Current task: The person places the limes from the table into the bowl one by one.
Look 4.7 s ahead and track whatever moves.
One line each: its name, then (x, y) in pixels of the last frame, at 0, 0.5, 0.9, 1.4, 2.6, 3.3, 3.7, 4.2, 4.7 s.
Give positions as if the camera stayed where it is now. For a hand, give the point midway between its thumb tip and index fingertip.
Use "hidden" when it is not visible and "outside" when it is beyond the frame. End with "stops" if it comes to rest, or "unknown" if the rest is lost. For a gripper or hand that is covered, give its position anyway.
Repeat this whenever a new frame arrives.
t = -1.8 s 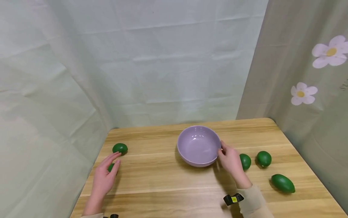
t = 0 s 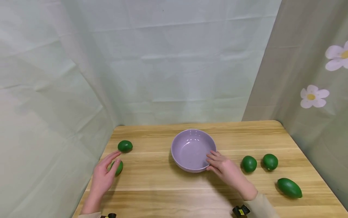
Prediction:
bright green lime: (116, 167) (116, 167) (116, 167) (116, 167) (116, 167) (117, 166) (118, 166) (118, 165) (121, 160)
left hand: (113, 156) (111, 156) (113, 159) (113, 163) (116, 164) (114, 164) (115, 164) (115, 163) (118, 158)

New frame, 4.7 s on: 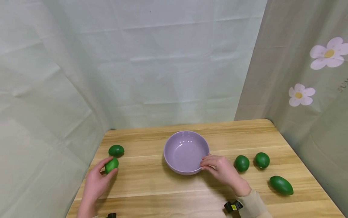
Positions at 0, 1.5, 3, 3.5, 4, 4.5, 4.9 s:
bright green lime: (111, 165) (140, 151) (165, 151) (167, 151) (171, 151) (177, 151) (180, 150)
left hand: (109, 163) (137, 150) (163, 151) (164, 152) (169, 152) (175, 153) (178, 150)

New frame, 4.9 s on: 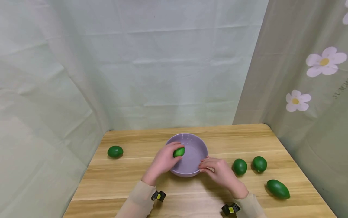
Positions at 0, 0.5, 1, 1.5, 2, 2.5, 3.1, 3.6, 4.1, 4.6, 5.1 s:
left hand: (177, 152) (179, 152) (175, 154) (174, 153) (175, 154) (176, 154) (178, 154) (182, 150) (168, 150) (138, 153) (125, 157)

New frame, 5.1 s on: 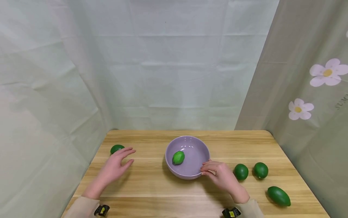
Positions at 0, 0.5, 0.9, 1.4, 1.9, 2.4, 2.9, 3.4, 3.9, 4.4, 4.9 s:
left hand: (128, 156) (122, 155) (115, 151) (113, 152) (114, 151) (116, 151) (114, 151) stops

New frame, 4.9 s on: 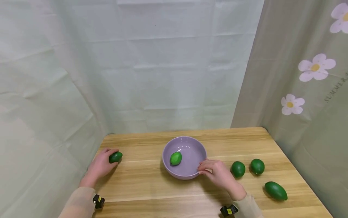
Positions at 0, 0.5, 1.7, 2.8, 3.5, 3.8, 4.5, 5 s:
dark green lime: (115, 157) (118, 156) (127, 153) (140, 150) (148, 150) (152, 149) (157, 149) (161, 149)
left hand: (111, 157) (113, 156) (124, 152) (136, 150) (145, 151) (148, 150) (153, 150) (157, 151)

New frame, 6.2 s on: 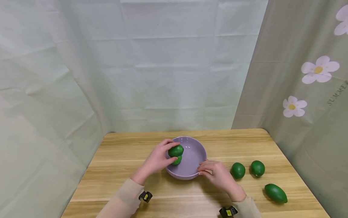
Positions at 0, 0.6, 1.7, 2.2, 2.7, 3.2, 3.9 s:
dark green lime: (176, 151) (183, 150) stops
left hand: (173, 152) (180, 150) stops

